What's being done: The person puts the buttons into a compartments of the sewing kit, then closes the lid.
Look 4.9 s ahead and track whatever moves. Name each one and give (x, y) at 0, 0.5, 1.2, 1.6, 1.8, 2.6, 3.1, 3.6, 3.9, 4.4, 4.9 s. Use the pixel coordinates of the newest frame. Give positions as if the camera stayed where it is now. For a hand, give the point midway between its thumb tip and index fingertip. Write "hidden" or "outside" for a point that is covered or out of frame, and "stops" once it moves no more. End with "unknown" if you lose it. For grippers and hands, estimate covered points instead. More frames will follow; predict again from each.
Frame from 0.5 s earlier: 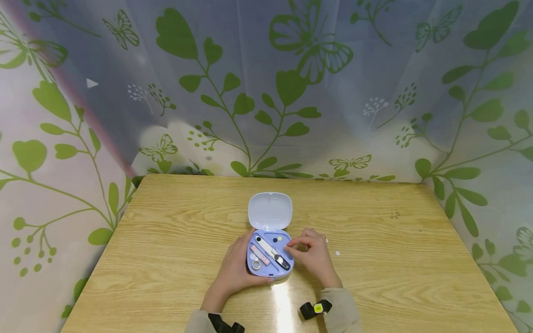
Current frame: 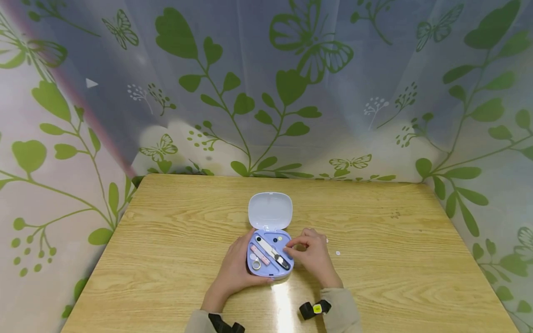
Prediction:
right hand: (284, 243) (284, 244) (295, 238) (306, 239) (310, 241) (322, 245) stops

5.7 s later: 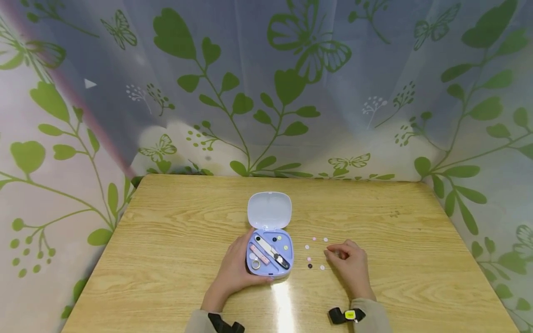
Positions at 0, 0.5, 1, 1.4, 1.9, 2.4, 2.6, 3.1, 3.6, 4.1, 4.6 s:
pale yellow button: (326, 249) (326, 249) (325, 249) (325, 248) (323, 244) (317, 239) (312, 237) (297, 234) (285, 238) stops
right hand: (323, 246) (324, 246) (324, 247) (323, 245) (321, 243) (316, 236) (311, 235) (296, 232) (284, 235) stops

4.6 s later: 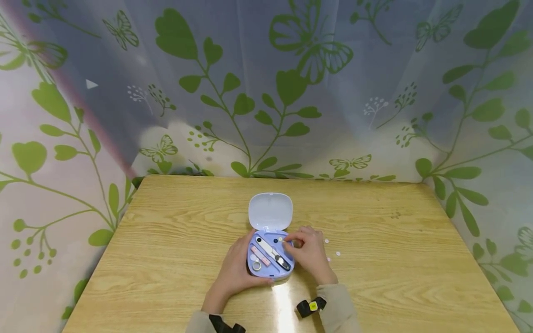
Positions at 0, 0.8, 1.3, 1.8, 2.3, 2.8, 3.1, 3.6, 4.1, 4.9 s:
right hand: (283, 239) (297, 232) (312, 228) (316, 234) (313, 236) stops

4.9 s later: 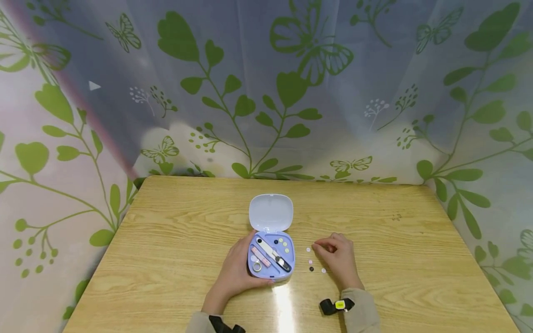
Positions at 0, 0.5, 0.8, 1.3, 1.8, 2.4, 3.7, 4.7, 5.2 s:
pink button: (313, 243) (312, 242) (311, 241) (307, 239) (296, 242) (282, 244) stops
right hand: (311, 241) (310, 240) (309, 239) (305, 238) (296, 241) (282, 243) (288, 237) (310, 240) (306, 243)

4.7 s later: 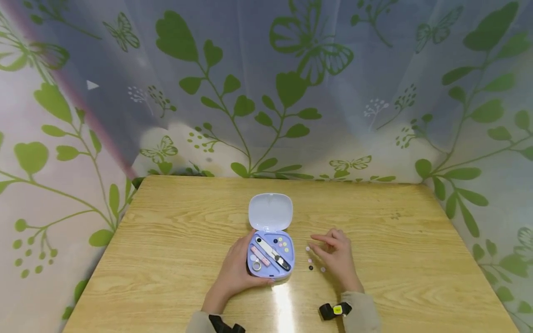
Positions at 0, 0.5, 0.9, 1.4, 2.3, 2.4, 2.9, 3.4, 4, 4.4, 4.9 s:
white button: (307, 249) (307, 249) (307, 249) (308, 249) (310, 246) (310, 246) (307, 242) (301, 239) (291, 243) (287, 251) (289, 252)
right hand: (309, 239) (305, 242) (305, 245) (305, 245) (309, 243) (308, 242) (306, 241) (300, 237) (290, 240) (287, 248) (287, 250)

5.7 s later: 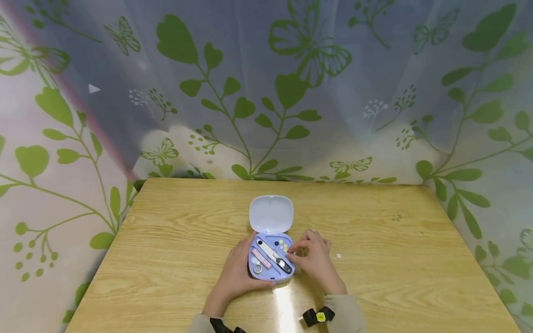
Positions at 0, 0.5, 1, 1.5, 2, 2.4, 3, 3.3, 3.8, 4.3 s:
right hand: (286, 250) (288, 248) (304, 239) (321, 233) (324, 236) stops

